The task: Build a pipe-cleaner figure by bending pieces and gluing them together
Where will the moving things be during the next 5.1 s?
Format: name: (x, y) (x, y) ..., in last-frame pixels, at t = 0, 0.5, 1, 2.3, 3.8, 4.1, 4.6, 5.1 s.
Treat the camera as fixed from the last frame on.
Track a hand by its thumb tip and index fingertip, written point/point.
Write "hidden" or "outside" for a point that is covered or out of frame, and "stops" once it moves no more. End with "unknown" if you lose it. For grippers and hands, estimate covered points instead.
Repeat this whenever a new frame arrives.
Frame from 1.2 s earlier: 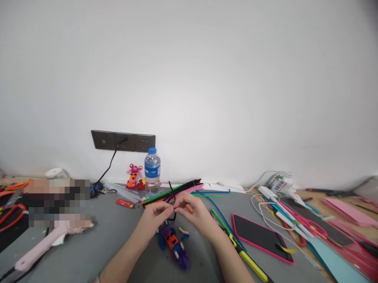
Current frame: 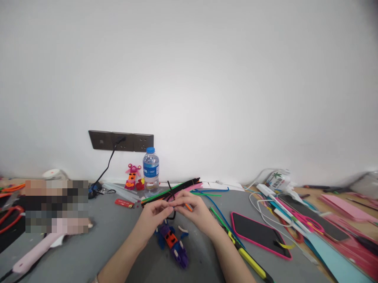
pink hot glue gun: (55, 234) (55, 234) (55, 234) (55, 234) hidden (63, 236) (88, 220) (177, 187)
short blue pipe-cleaner piece: (184, 235) (182, 235) hidden (167, 205) (167, 202) (175, 210) (177, 213) (151, 199)
left hand: (175, 206)/(173, 212) (173, 218)/(170, 222) (149, 237)/(140, 240) (164, 204)/(164, 207) (162, 201)/(163, 205) (168, 210)/(170, 212) (172, 214)/(174, 216) (158, 196)/(157, 197)
right hand: (173, 207)/(167, 205) (185, 239)/(181, 234) (182, 226)/(180, 229) (171, 200)/(172, 204) unknown

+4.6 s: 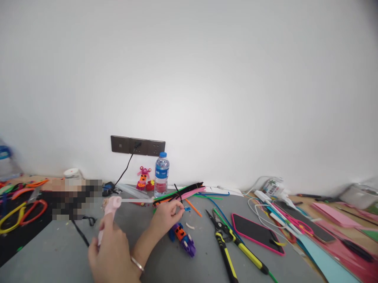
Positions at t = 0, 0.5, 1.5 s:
pink hot glue gun: (109, 212) (189, 185) (187, 199)
short blue pipe-cleaner piece: (187, 209) (164, 196) (164, 188)
left hand: (181, 211)/(183, 213) (170, 194)/(168, 196) (161, 189)/(161, 190)
right hand: (98, 249)/(98, 229) (176, 193)/(178, 191) (184, 203)/(180, 213)

